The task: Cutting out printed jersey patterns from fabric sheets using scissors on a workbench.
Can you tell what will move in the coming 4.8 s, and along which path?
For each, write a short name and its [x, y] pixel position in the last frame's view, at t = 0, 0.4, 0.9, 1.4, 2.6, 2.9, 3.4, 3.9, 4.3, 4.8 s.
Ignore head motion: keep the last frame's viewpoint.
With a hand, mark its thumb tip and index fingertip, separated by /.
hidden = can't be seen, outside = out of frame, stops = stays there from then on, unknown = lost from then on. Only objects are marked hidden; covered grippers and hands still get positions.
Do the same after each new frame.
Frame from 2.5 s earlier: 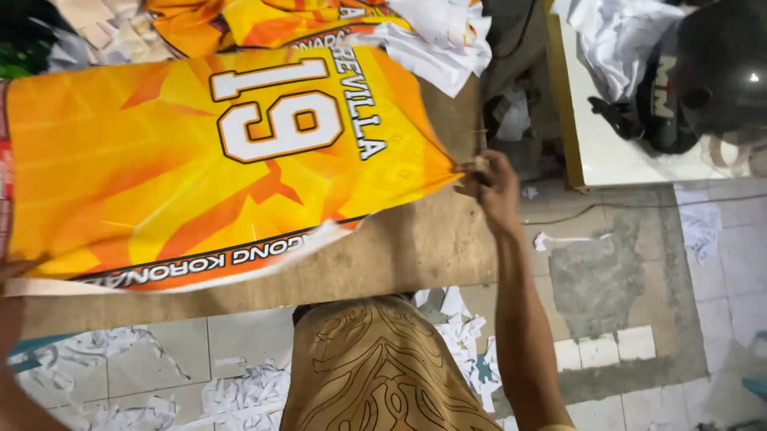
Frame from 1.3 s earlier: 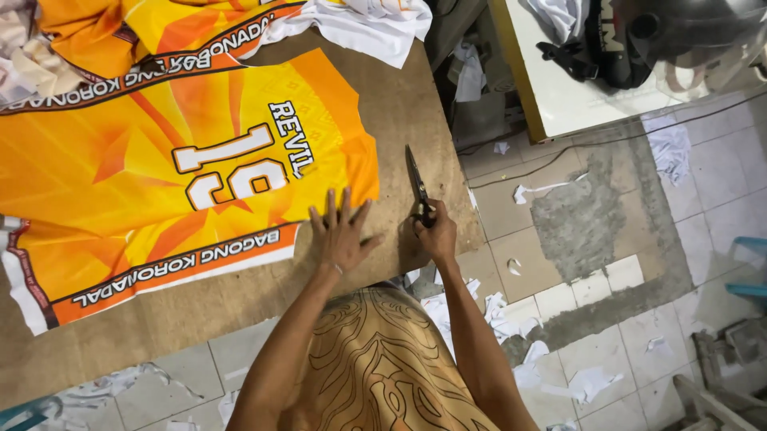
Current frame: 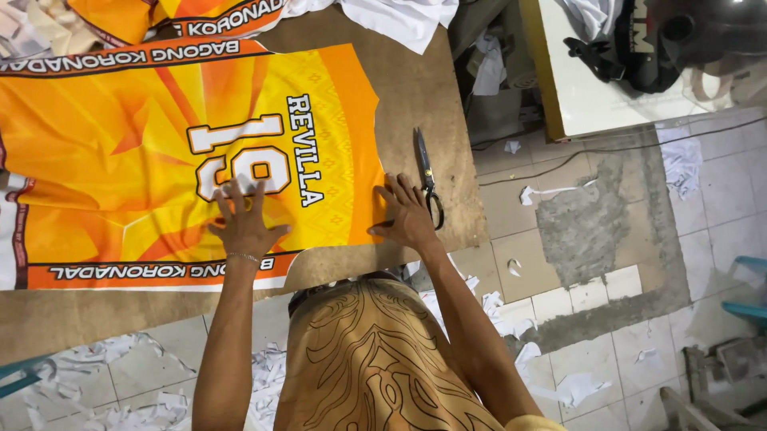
orange and yellow number 19 jersey panel: [168, 165] [181, 167] [204, 180] stops
black-handled scissors: [428, 180] [428, 177] [430, 179] [419, 235] [375, 282] [390, 267] [394, 284] [392, 286] [390, 281] [385, 276]
left hand: [287, 229]/[255, 187] [351, 213]/[342, 155] [381, 215]/[375, 161] [374, 231]/[374, 203] [366, 232]/[368, 206] [365, 232]/[369, 208] [366, 233]/[370, 208] [377, 247]/[384, 228] [376, 250]/[382, 230] [374, 247]/[375, 225]
right hand: [368, 233]/[376, 188] [412, 215]/[419, 195] [431, 213]/[439, 192] [407, 259]/[418, 238] [367, 296]/[379, 290] [376, 281]/[388, 276] [381, 298]/[389, 297] [384, 298]/[387, 301] [377, 295]/[385, 295] [367, 286]/[382, 290]

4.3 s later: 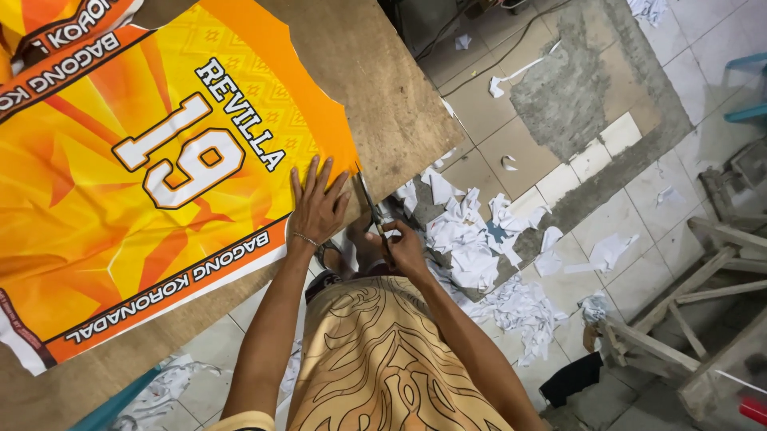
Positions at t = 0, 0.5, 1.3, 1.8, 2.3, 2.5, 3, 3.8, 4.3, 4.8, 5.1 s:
black-handled scissors: [375, 218] [368, 215] [365, 218] [365, 219] [388, 209] [412, 189] [409, 141] [405, 129] stops
left hand: [350, 194]/[348, 173] [347, 192]/[340, 170] [342, 192]/[337, 171] [342, 194]/[350, 176] [345, 191]/[351, 171] [369, 193]/[353, 165] [402, 186]/[369, 175] [395, 177]/[362, 173] stops
right hand: [369, 237]/[379, 234] [356, 232]/[374, 231] [350, 238]/[367, 237] [352, 237]/[367, 237] [382, 229]/[393, 229] [417, 203]/[422, 206] [427, 146]/[426, 138] [425, 133]/[416, 123] [426, 142]/[414, 130] stops

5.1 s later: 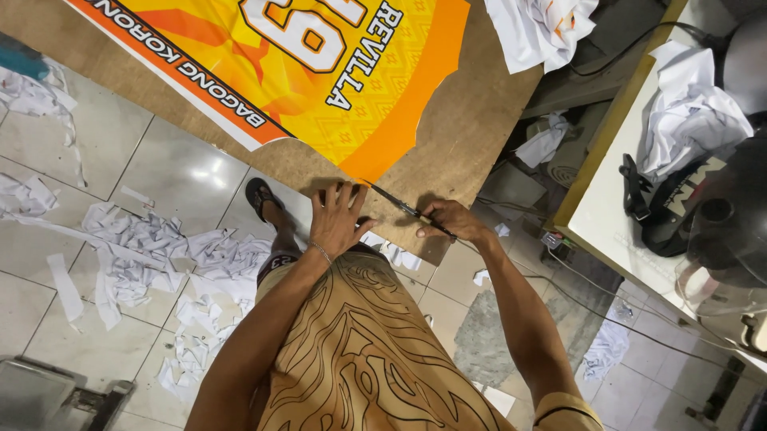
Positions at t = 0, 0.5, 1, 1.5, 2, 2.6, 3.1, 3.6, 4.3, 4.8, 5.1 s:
orange and yellow number 19 jersey panel: [244, 34] [244, 34] [244, 34] [244, 34] [244, 34] [244, 34] [244, 34] [244, 34] outside outside outside
black-handled scissors: [415, 212] [410, 210] [411, 207] [406, 203] [404, 200] [397, 195] [409, 214] [464, 167] [457, 179] stops
left hand: [375, 222]/[364, 189] [375, 222]/[363, 190] [375, 222]/[364, 190] [377, 223]/[363, 192] [375, 228]/[364, 193] [376, 229]/[364, 192] [351, 215]/[336, 209] [379, 228]/[380, 200] [163, 95]/[171, 75] [130, 77]/[132, 78] outside
right hand: [416, 231]/[421, 214] [413, 228]/[420, 217] [413, 225]/[420, 215] [409, 218]/[416, 211] [408, 217]/[414, 208] [401, 211]/[408, 204] [425, 229]/[428, 219] [450, 195]/[465, 182] [376, 191]/[379, 180] [373, 215]/[371, 212] [417, 139]/[413, 140]

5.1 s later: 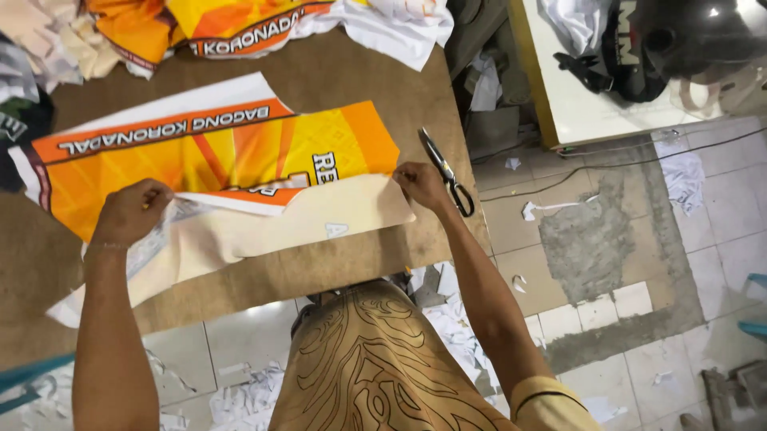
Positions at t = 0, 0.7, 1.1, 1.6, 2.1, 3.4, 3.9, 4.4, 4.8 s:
orange and yellow number 19 jersey panel: [210, 186] [236, 153] [236, 146] [234, 146] [238, 149] [238, 195] [222, 197] [231, 190] [233, 195]
left hand: [169, 195]/[169, 197] [328, 122]/[326, 114] [325, 117]/[327, 110] [331, 115]/[331, 116] [338, 138]/[328, 125] [312, 141]/[309, 140] [286, 139]/[281, 129] [392, 207]/[390, 182] [394, 211]/[383, 176]
right hand: [397, 174]/[395, 176] [385, 180]/[392, 186] [391, 181]/[403, 176] [396, 179]/[404, 176] [399, 199]/[404, 195] [411, 264]/[421, 259] [398, 250]/[409, 248] [387, 251]/[391, 239] [442, 222]/[447, 208]

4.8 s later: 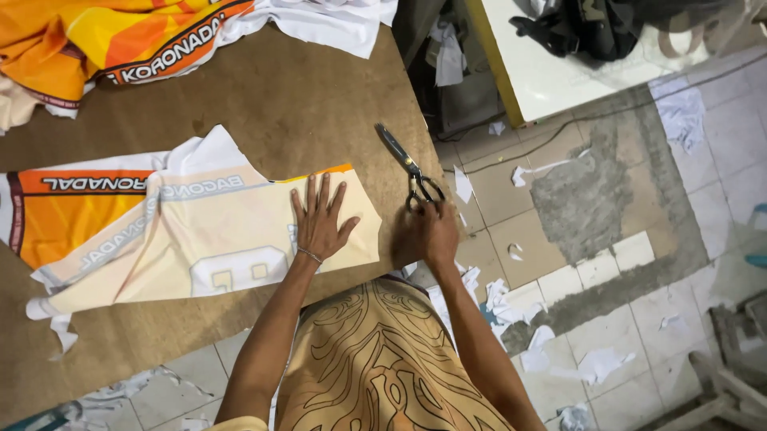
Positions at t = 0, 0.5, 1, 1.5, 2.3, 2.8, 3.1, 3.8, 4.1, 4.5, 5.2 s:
black-handled scissors: [411, 168] [413, 165] [411, 164] [420, 179] [384, 155] [371, 158] [360, 162] [338, 166] [393, 145] [425, 229] [432, 233]
thin cream fabric strip: hidden hidden hidden hidden hidden hidden hidden hidden [351, 110] [402, 134] [402, 134]
left hand: [359, 217]/[343, 182] [351, 210]/[326, 176] [350, 207]/[320, 175] [350, 205]/[304, 181] [352, 206]/[303, 181] [353, 207]/[296, 183] [353, 207]/[294, 183] [354, 206]/[293, 185] [349, 209]/[310, 178] [365, 205]/[352, 174] [303, 178]/[299, 171]
right hand: [413, 221]/[417, 205] [418, 199]/[421, 185] [426, 201]/[423, 178] [440, 194]/[431, 173] [404, 168]/[396, 149] [394, 168]/[380, 153] [394, 162]/[370, 155] [367, 164]/[350, 160] [388, 158]/[396, 155] [413, 246]/[428, 237] [430, 263]/[435, 251]

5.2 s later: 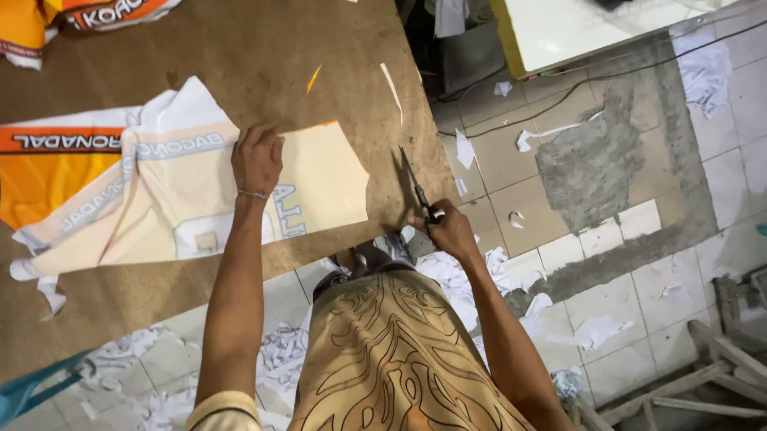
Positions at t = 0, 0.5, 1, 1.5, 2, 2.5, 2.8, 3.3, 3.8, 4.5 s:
black-handled scissors: [422, 200] [390, 238] [383, 227] [387, 230] [395, 224] [394, 224] [393, 227] [389, 212] [387, 228] [396, 215]
left hand: [285, 140]/[282, 133] [341, 189]/[325, 153] [342, 192]/[325, 154] [341, 192]/[325, 153] [343, 192]/[324, 148] [343, 193]/[327, 146] [343, 193]/[327, 146] [343, 194]/[322, 143] stops
right hand: [418, 231]/[424, 219] [391, 257]/[401, 257] [373, 242]/[389, 237] [375, 244]/[392, 237] [389, 248]/[400, 230] [390, 243]/[401, 230] [384, 242]/[400, 234] [380, 238]/[402, 222] [376, 245]/[393, 241] [384, 229]/[401, 226]

